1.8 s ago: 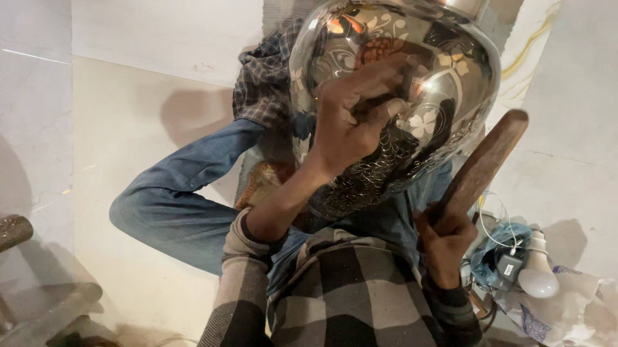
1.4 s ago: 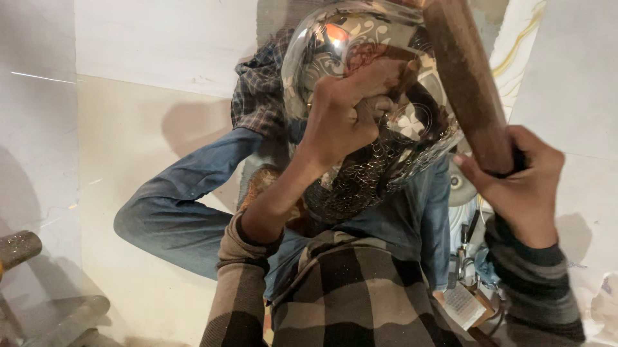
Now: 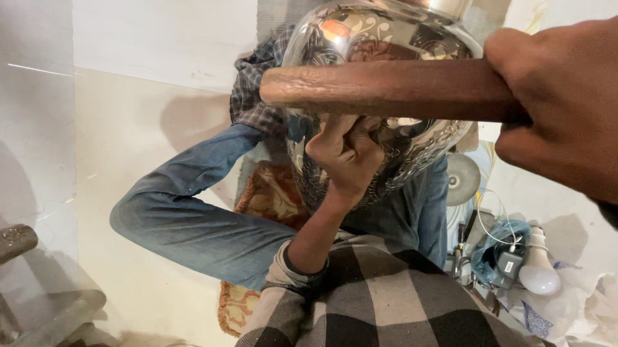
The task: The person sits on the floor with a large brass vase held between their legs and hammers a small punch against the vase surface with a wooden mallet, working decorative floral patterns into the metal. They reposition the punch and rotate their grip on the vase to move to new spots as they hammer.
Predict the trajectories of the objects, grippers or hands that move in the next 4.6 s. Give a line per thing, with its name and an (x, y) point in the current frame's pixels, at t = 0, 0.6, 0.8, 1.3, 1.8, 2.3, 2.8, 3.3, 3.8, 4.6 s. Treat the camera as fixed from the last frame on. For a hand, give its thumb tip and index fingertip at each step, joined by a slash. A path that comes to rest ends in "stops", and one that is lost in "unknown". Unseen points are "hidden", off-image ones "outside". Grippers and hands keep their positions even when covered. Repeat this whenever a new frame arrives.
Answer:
wooden mallet stick: (401, 90) (331, 98) (326, 73) (400, 89) (439, 92) (561, 208) (537, 260) (485, 159) (516, 96) (394, 104)
small metal punch: hidden hidden hidden hidden hidden (430, 135) (432, 158) (370, 102) (392, 113) hidden
left hand: (355, 121)/(363, 102) (359, 136)/(367, 117) (359, 132)/(368, 108) (368, 117)/(384, 109) (375, 125)/(401, 102) (381, 127)/(434, 120) (406, 132)/(447, 152) (372, 114)/(374, 89) (362, 125)/(386, 97) (360, 137)/(370, 119)
right hand: (511, 118)/(506, 80) (488, 133)/(482, 95) (493, 124)/(489, 83) (504, 136)/(505, 95) (512, 162)/(522, 128) (498, 194)/(527, 188) (453, 205)/(469, 210) (413, 208)/(426, 198) (483, 181)/(498, 164) (515, 157)/(507, 131)

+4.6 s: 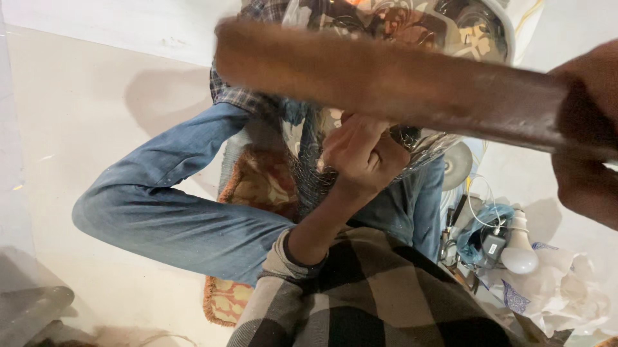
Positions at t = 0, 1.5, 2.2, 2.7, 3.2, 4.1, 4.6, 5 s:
wooden mallet stick: (406, 87) (383, 122) (556, 95) (494, 160) (475, 159) (375, 92) (375, 111) (467, 68)
small metal punch: hidden hidden (447, 119) (465, 154) (387, 102) hidden hidden (345, 102)
left hand: (375, 125)/(391, 105) (393, 129)/(389, 133) (400, 125)/(443, 106) (432, 137)/(476, 146) (393, 108)/(398, 88) (367, 129)/(384, 114) (370, 129)/(381, 121) (362, 113)/(354, 97)
right hand: (537, 150)/(532, 122) (513, 152)/(506, 116) (529, 183)/(546, 150) (454, 197)/(472, 195) (416, 207)/(430, 199) (534, 160)/(529, 117) (512, 158)/(507, 113) (478, 149)/(506, 125)

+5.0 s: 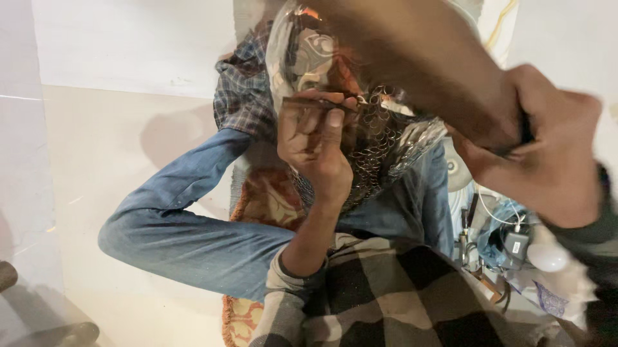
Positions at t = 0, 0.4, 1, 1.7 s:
wooden mallet stick: (430, 58) (451, 178) (502, 199) (514, 197)
small metal punch: (322, 104) (438, 109) (436, 149) (437, 122)
left hand: (339, 112)/(329, 98) (394, 110)/(449, 98) (415, 130)/(439, 140) (395, 132)/(435, 115)
right hand: (456, 132)/(477, 104) (396, 213)/(405, 210) (414, 203)/(433, 199) (444, 205)/(464, 202)

